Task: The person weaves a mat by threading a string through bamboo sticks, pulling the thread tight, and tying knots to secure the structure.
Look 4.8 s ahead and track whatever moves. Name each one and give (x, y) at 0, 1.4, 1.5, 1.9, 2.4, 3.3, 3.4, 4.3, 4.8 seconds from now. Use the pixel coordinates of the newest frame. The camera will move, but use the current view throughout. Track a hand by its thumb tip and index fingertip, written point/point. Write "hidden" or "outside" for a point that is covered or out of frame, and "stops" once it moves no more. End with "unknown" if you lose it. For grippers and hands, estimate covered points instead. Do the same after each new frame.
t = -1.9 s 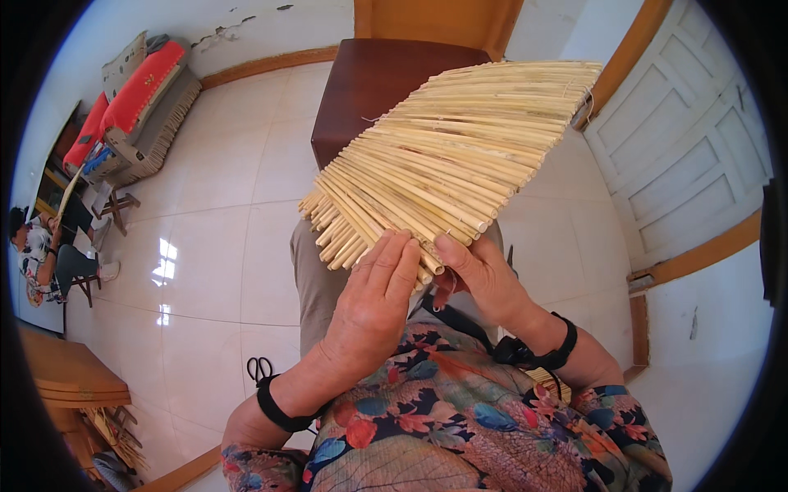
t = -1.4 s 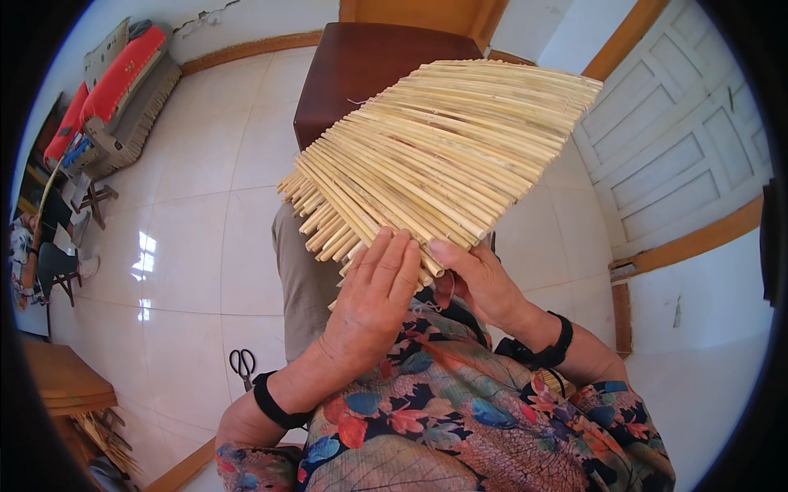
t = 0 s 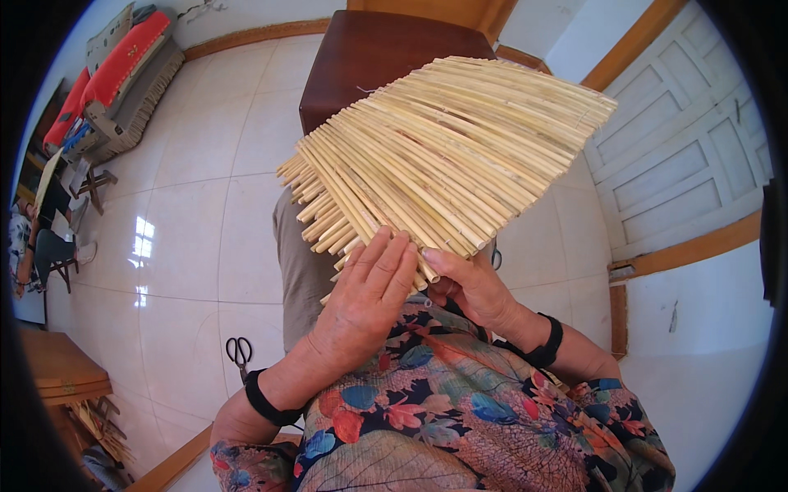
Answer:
woven bamboo stick mat: (437, 162) (435, 164) (432, 167) (422, 167) (411, 148) (396, 143) (397, 143) (393, 137) (394, 146)
thin white string with needle: hidden hidden hidden hidden (415, 250) (367, 238) (366, 237) (363, 231) (357, 213)
left hand: (394, 294)/(411, 246) (386, 290)/(407, 249) (384, 292)/(407, 252) (381, 291)/(400, 254) (337, 239)/(355, 213) (356, 243)/(365, 238) (359, 243)/(367, 237) (363, 235)/(366, 229) (362, 243)/(365, 235)
right hand: (430, 254)/(419, 238) (437, 248)/(417, 241) (444, 248)/(422, 241) (455, 244)/(429, 226) (419, 253)/(413, 254) (374, 235)/(376, 230) (375, 236)/(376, 231) (375, 225)/(376, 221) (372, 198)/(367, 193)

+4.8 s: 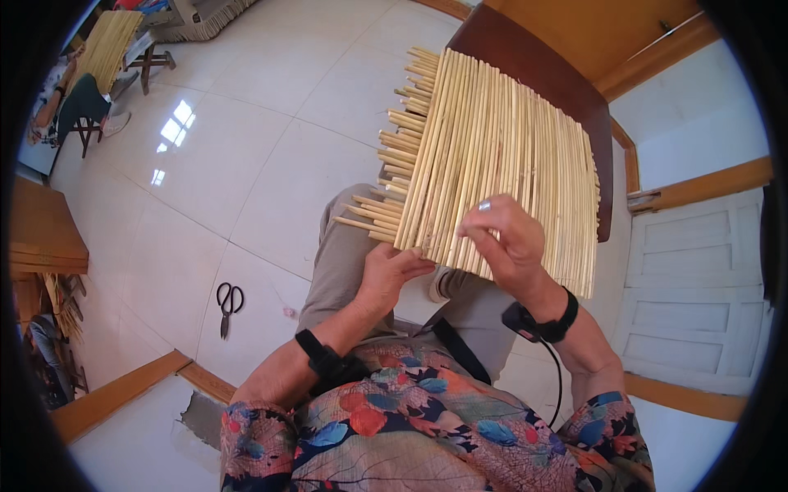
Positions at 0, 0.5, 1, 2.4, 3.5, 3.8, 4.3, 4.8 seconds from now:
woven bamboo stick mat: (492, 166) (488, 155) (488, 152) (505, 155) (525, 181) (526, 173) (553, 172) (553, 172)
thin white string with needle: (446, 239) (541, 172) (493, 182) (394, 229) (516, 274) (549, 260) (557, 254) (539, 267)
left hand: (416, 248)/(421, 239) (414, 230)/(419, 221) (412, 232)/(422, 225) (410, 238)/(413, 238) (434, 245)/(437, 240) (428, 255)/(436, 243) (474, 259)/(490, 230) (519, 278)/(519, 273)
right hand: (468, 231)/(467, 224) (641, 72)/(626, 59) (436, 235)/(434, 230) (402, 227)/(409, 236) (577, 305)/(574, 307) (623, 274)/(621, 275) (603, 266)/(601, 263) (558, 263)/(555, 261)

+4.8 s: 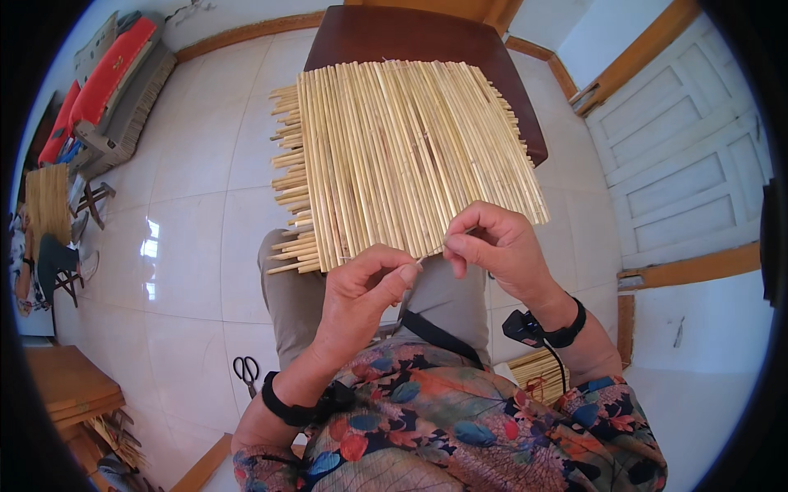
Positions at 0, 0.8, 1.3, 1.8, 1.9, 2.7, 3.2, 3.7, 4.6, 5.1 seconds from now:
woven bamboo stick mat: (400, 157) (383, 160) (377, 158) (373, 157) (372, 157) (370, 157) (367, 154) (362, 156) stops
thin white string with needle: (431, 253) (379, 213) (377, 212) (382, 213) (382, 214) (356, 258) hidden hidden hidden hidden
left hand: (412, 274)/(416, 268) (332, 279)/(346, 274) (342, 268)/(355, 255) (346, 267)/(356, 254) (346, 267)/(357, 254) (349, 269)/(359, 255) (352, 270)/(362, 264) (353, 271)/(361, 265) (334, 262)/(343, 257) (337, 263)/(346, 256)
right hand: (450, 241)/(448, 239) (429, 139)/(416, 135) (359, 252)/(356, 250) (363, 259)/(357, 255) (364, 260)/(357, 255) (363, 256)/(359, 256) (366, 265)/(367, 261) (351, 271)/(354, 266) (353, 273)/(357, 271) (347, 276)/(355, 269)

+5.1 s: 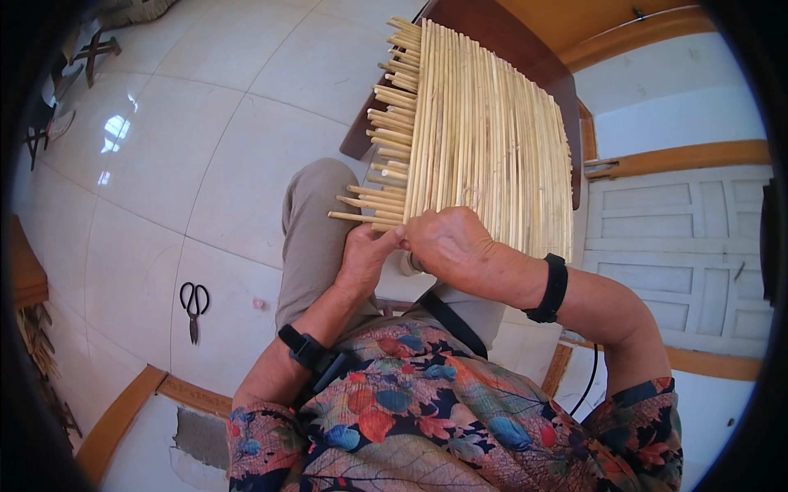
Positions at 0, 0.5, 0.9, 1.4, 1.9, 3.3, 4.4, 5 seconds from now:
woven bamboo stick mat: (478, 140) (477, 140) (476, 141) (484, 146) (491, 168) (651, 147) (586, 139) (466, 154)
left hand: (401, 227)/(410, 223) (401, 227)/(409, 223) (400, 229)/(407, 222) (399, 222)/(407, 223) (377, 216)/(391, 246) (447, 303)/(447, 267) (443, 268)/(476, 245) (345, 279)/(384, 244)
right hand: (414, 246)/(424, 242) (411, 246)/(423, 238) (410, 245)/(419, 240) (424, 243)/(428, 224) (451, 252)/(469, 209) (654, 239)/(658, 216) (621, 231)/(617, 210) (518, 233)/(514, 213)

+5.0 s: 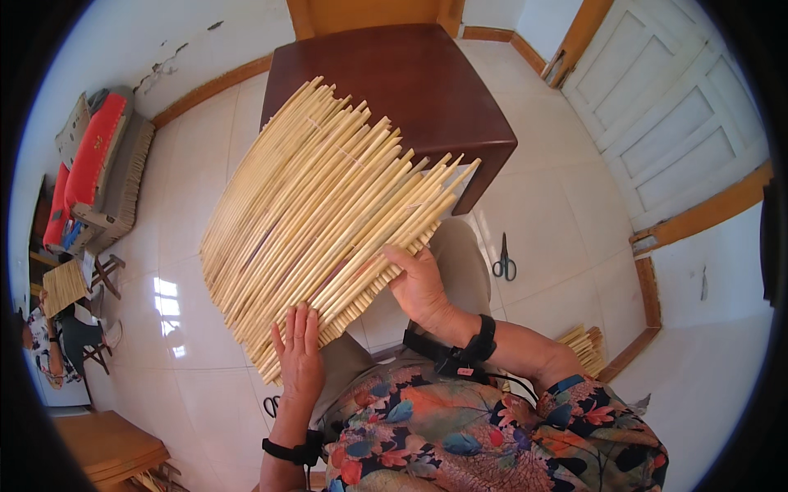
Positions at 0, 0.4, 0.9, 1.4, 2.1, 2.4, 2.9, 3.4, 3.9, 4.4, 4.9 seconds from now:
woven bamboo stick mat: (314, 221) (308, 235) (323, 233) (320, 236) (315, 239) (317, 236) (315, 237) (312, 239) stops
thin white string with needle: (415, 205) (415, 205) (415, 205) (415, 205) (415, 205) (415, 205) (415, 263) stops
left hand: (307, 345)/(311, 312) (313, 340)/(321, 317) (310, 341)/(318, 326) (301, 341)/(314, 324) (377, 309)/(388, 277) stops
right hand: (390, 247)/(385, 230) (392, 277)/(388, 254) (399, 301)/(395, 275) (411, 296)/(397, 293) (402, 289)/(393, 282) (426, 276)/(414, 274) (421, 269)/(419, 295) (419, 267)/(412, 298) (416, 269)/(403, 290) (415, 269)/(399, 276) (413, 266)/(400, 274)

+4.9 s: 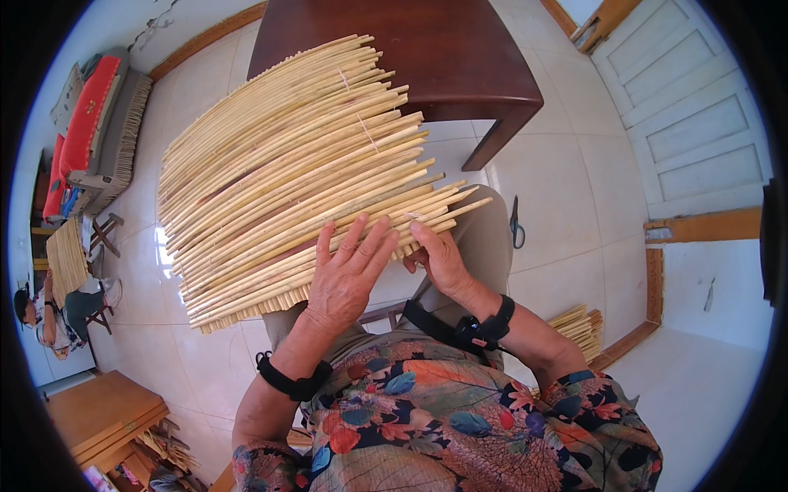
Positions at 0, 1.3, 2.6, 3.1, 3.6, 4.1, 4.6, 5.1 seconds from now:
woven bamboo stick mat: (300, 187) (284, 190) (286, 196) (289, 201) (336, 174) (401, 135) (373, 139) (386, 142)
thin white string with needle: (414, 218) (398, 229) (448, 223) (431, 230) (452, 266) (431, 272) (410, 218) (425, 297)
left hand: (370, 266)/(390, 234) (382, 257)/(394, 227) (351, 304)/(348, 288) (316, 328)/(329, 327) (294, 261)/(310, 247) (339, 244)/(359, 232) (372, 258)/(373, 229) (368, 252)/(368, 226)
right hand: (416, 221)/(401, 229) (412, 228)/(417, 224) (437, 171)/(438, 170) (419, 181)/(415, 185) (462, 223)/(452, 226) (455, 238)/(444, 235) (494, 150)/(481, 148) (463, 343)/(465, 348)

